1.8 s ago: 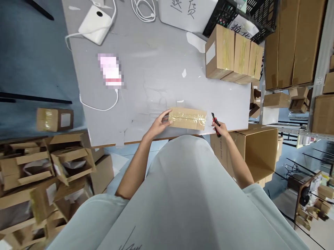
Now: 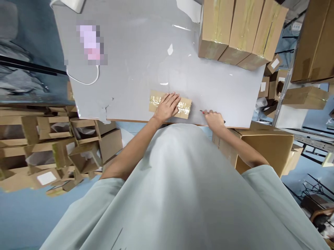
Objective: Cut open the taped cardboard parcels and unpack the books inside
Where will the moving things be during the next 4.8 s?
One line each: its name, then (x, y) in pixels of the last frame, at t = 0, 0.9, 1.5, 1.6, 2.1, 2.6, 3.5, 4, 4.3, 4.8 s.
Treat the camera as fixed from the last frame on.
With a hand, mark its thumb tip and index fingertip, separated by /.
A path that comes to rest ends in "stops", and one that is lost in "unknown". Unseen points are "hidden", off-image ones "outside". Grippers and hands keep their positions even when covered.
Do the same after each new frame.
small taped cardboard box: (170, 105) (163, 97) (139, 95) (136, 95) (124, 87) (128, 87) (189, 96) stops
red and black utility knife: (212, 116) (183, 99) (149, 106) (144, 108) (141, 117) (143, 110) (182, 105) (177, 105) stops
left hand: (179, 109)/(183, 99) (147, 98)/(146, 83) (130, 90)/(135, 86) (130, 90)/(133, 86) (123, 91)/(124, 87) (120, 90)/(125, 84) (172, 90)/(173, 88) (172, 89)/(174, 88) (174, 91)/(175, 89) (174, 93)/(177, 91)
right hand: (208, 116)/(205, 113) (174, 98)/(179, 102) (137, 106)/(153, 106) (132, 107)/(149, 110) (138, 116)/(142, 118) (135, 109)/(144, 113) (179, 108)/(181, 97) (173, 108)/(178, 97) (172, 109)/(179, 99) (175, 116)/(180, 105)

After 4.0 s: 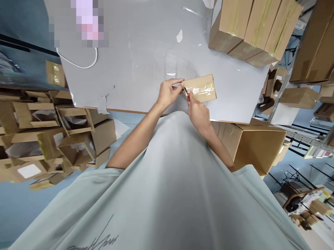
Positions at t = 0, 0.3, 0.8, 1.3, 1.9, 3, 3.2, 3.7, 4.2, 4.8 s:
small taped cardboard box: (200, 89) (200, 90) (200, 91) (200, 92) (194, 92) (178, 94) stops
red and black utility knife: (188, 98) (188, 98) (188, 100) (191, 113) (214, 97) (199, 106) (199, 103) (197, 107) (195, 106) (193, 110)
left hand: (185, 81)/(185, 80) (187, 83)/(187, 81) (187, 85)/(188, 83) (185, 83)/(186, 82) (178, 80)/(180, 79) (191, 93)/(195, 88) (193, 93)/(197, 89) (193, 94)/(198, 90) stops
right hand: (185, 101)/(190, 90) (185, 102)/(190, 92) (187, 109)/(191, 98) (194, 120)/(191, 113) (206, 94)/(208, 102) (195, 102)/(195, 106) (196, 104)/(197, 104) (194, 108)/(195, 103) (193, 109)/(197, 108) (192, 112)/(194, 109)

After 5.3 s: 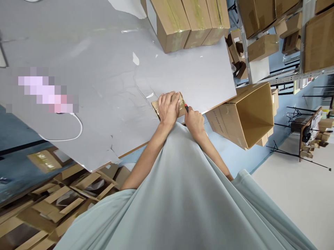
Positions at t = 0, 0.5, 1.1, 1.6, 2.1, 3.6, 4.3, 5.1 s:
red and black utility knife: (187, 109) (190, 114) (191, 115) (188, 113) (189, 112) (186, 93) (169, 108) (167, 106)
left hand: (180, 99)/(182, 93) (179, 101)/(182, 94) (179, 101)/(180, 94) (178, 101)/(177, 95) (179, 102)/(177, 96) (148, 109)/(147, 105) (159, 118)/(152, 105) (158, 117)/(151, 106)
right hand: (189, 112)/(188, 111) (191, 117)/(191, 117) (191, 118)/(190, 116) (190, 118)/(189, 115) (191, 116)/(189, 112) (184, 95)/(184, 97) (162, 113)/(168, 109) (161, 110)/(163, 108)

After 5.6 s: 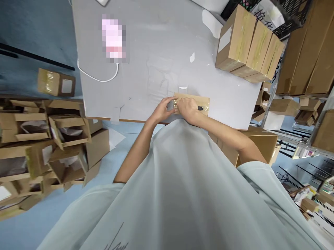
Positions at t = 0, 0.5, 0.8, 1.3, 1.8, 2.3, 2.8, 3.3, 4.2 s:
small taped cardboard box: (192, 105) (190, 106) (196, 109) (192, 109) (191, 109) (202, 105) stops
red and black utility knife: (190, 106) (216, 111) (223, 118) (229, 117) (213, 112) (214, 107) (218, 107) (196, 110) (195, 112)
left hand: (177, 110)/(177, 98) (178, 109)/(174, 98) (185, 111)/(182, 101) (181, 109)/(178, 99) (174, 108)/(172, 99) (188, 108)/(190, 94) (190, 107)/(192, 95) (191, 107)/(193, 95) (194, 98)/(194, 97)
right hand: (181, 107)/(178, 106) (207, 112)/(207, 111) (216, 117)/(215, 118) (227, 116)/(225, 118) (213, 110)/(208, 110) (213, 106)/(215, 98) (215, 107)/(218, 100) (196, 112)/(195, 107) (194, 116)/(196, 110)

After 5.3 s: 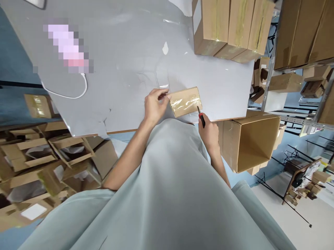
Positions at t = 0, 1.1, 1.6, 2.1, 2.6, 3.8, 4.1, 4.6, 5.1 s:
red and black utility knife: (201, 118) (212, 105) (210, 107) (211, 110) (215, 108) (205, 110) (201, 105) (204, 111) (216, 103)
left hand: (170, 96)/(171, 90) (196, 109)/(196, 102) (195, 107)/(196, 102) (194, 108)/(195, 103) (194, 107)/(194, 103) (197, 107)/(198, 98) (199, 105)/(199, 96) (199, 107)/(200, 98) (188, 109)/(185, 96)
right hand: (201, 120)/(199, 116) (203, 108)/(201, 103) (203, 111)/(202, 107) (204, 112)/(202, 110) (203, 113)/(202, 108) (203, 113)/(202, 108) (200, 108)/(203, 101) (204, 113)/(203, 109) (213, 106)/(213, 103)

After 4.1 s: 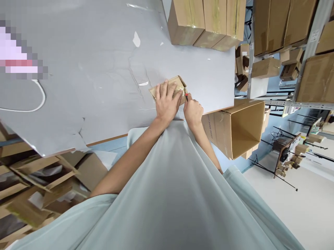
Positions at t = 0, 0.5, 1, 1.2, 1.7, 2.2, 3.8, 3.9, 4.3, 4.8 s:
small taped cardboard box: (169, 92) (171, 95) (166, 99) (161, 103) (147, 106) (158, 99) (154, 98) (155, 97) (155, 96) (151, 98)
red and black utility knife: (187, 99) (192, 104) (201, 96) (198, 97) (195, 100) stops
left hand: (185, 99)/(184, 90) (185, 101)/(185, 92) (175, 105)/(169, 91) (154, 112)/(144, 100) (124, 117)/(124, 115) (135, 101)/(135, 107) (140, 113)/(133, 102) unknown
right hand: (187, 102)/(189, 95) (192, 106)/(191, 103) (200, 99)/(200, 96) (198, 102)/(199, 97) (170, 96)/(169, 98) (179, 100)/(180, 102) (176, 98)/(173, 90) (172, 99)/(171, 86) (165, 97)/(168, 88) (173, 96)/(171, 93)

